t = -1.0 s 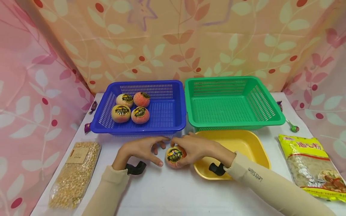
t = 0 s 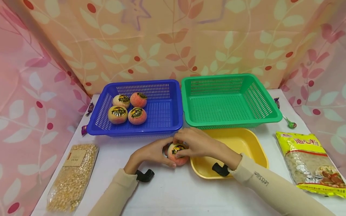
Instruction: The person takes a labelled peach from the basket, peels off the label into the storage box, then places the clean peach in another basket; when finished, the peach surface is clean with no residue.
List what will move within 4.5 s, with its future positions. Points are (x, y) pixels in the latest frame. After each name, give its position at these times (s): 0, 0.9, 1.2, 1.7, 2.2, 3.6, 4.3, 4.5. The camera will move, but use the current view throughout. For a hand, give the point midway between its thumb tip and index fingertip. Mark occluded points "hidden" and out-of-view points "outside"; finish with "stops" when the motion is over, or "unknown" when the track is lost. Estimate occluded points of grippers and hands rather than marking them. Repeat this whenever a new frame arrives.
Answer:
pink-yellow peach: (177, 154) (175, 157) (175, 157) (175, 156) (175, 156) (169, 159) (206, 100) (216, 93)
black and gold sticker label: (178, 149) (179, 155) (179, 148) (204, 146) (203, 152) stops
left hand: (178, 155) (174, 160) (175, 159) (174, 159) (174, 159) (167, 162) (206, 100) (216, 93)
right hand: (175, 152) (174, 153) (179, 145) (200, 143) (200, 149) (225, 140) (262, 105) (263, 106)

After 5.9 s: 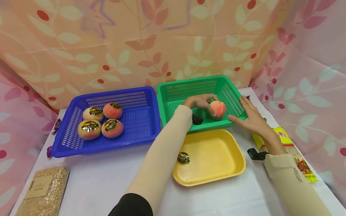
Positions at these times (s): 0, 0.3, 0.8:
pink-yellow peach: (217, 110) (216, 114) (222, 116)

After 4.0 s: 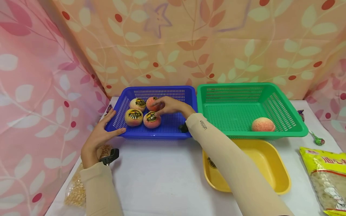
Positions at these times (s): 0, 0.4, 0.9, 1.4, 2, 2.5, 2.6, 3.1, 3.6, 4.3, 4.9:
pink-yellow peach: (152, 120) (151, 120) (153, 121) (154, 117) (163, 110) (179, 131) (182, 136) (186, 153) (186, 164) stops
black and gold sticker label: (151, 117) (151, 117) (153, 119) (154, 114) (164, 106) (180, 129) (184, 133) (186, 152) (185, 162) (185, 160) (188, 160)
right hand: (152, 112) (149, 117) (151, 121) (153, 116) (162, 110) (178, 132) (180, 136) (184, 154) (184, 164) (183, 163) (183, 160)

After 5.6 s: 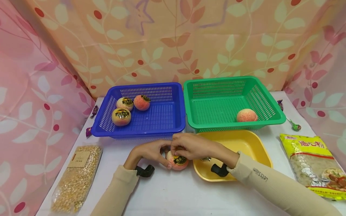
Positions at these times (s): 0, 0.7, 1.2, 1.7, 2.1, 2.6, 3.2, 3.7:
pink-yellow peach: (177, 160) (176, 157) (177, 157) (177, 157) (177, 158) (178, 158) (189, 126) (211, 91)
black and gold sticker label: (180, 159) (204, 148) (221, 151) stops
left hand: (174, 161) (176, 158) (176, 158) (176, 158) (176, 158) (176, 158) (188, 126) (211, 89)
right hand: (174, 157) (200, 144) (218, 150) (220, 150) (227, 148) (248, 127) (268, 107) (267, 106)

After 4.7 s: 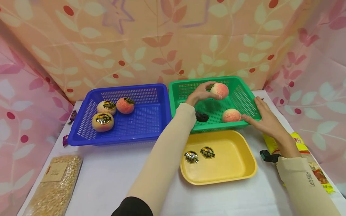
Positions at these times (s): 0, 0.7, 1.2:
pink-yellow peach: (220, 91) (220, 105) (216, 105)
left hand: (220, 90) (221, 103) (220, 90)

